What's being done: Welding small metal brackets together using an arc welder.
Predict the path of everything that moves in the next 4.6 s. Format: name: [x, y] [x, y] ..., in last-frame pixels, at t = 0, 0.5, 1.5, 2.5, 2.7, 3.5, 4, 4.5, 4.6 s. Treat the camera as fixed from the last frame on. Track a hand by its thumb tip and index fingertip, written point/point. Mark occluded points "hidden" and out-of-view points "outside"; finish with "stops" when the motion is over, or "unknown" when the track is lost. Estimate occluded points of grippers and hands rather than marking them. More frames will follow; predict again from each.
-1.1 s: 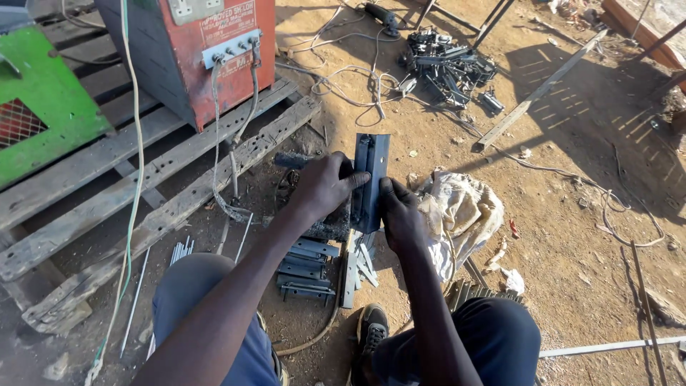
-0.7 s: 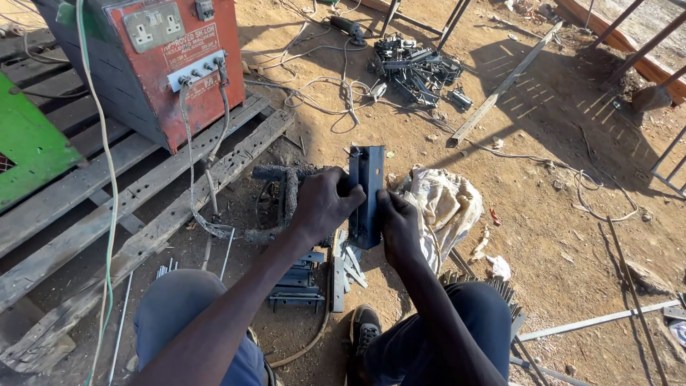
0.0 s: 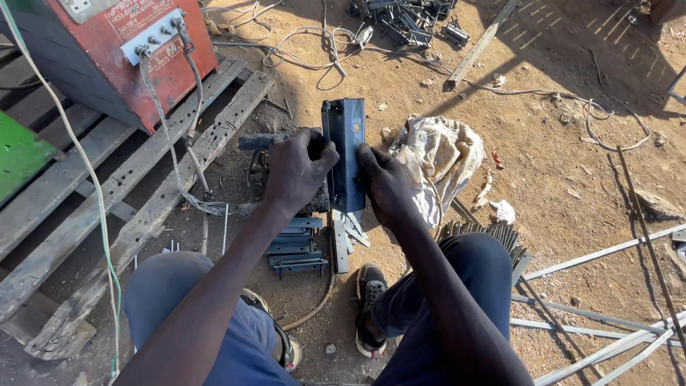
dark blue-grey metal bracket assembly: [345, 155] [346, 159] [371, 161] [355, 168] [366, 172] [370, 164] [368, 165] [371, 171] [373, 170]
left hand: [341, 147]/[324, 150] [336, 148]/[322, 153] [356, 161]/[343, 164] [318, 137]/[304, 128] [329, 164]/[315, 149] [343, 156]/[333, 143] [336, 149]/[324, 138] [327, 152]/[317, 136] [324, 154]/[315, 135]
right hand: [361, 151]/[348, 154] [341, 156]/[341, 157] [378, 155]/[365, 158] [354, 164]/[366, 171] [366, 165]/[370, 173] [385, 151]/[368, 153] stops

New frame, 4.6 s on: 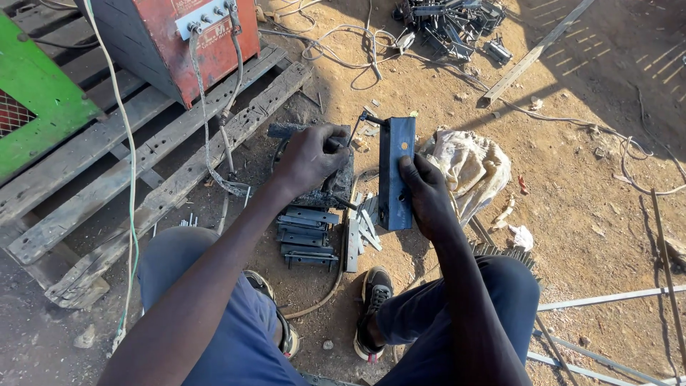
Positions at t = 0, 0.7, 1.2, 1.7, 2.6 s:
dark blue-grey metal bracket assembly: [396, 174] [366, 154] [360, 159] [360, 163] [356, 170]
left hand: [349, 152]/[342, 132] [329, 135]/[324, 133] [327, 141]/[324, 134] [326, 145]/[321, 141] [325, 140]/[323, 143]
right hand: [406, 159]/[391, 162] [364, 143]/[363, 154] [360, 148]/[361, 165] [361, 151]/[364, 171] [358, 158]/[359, 177]

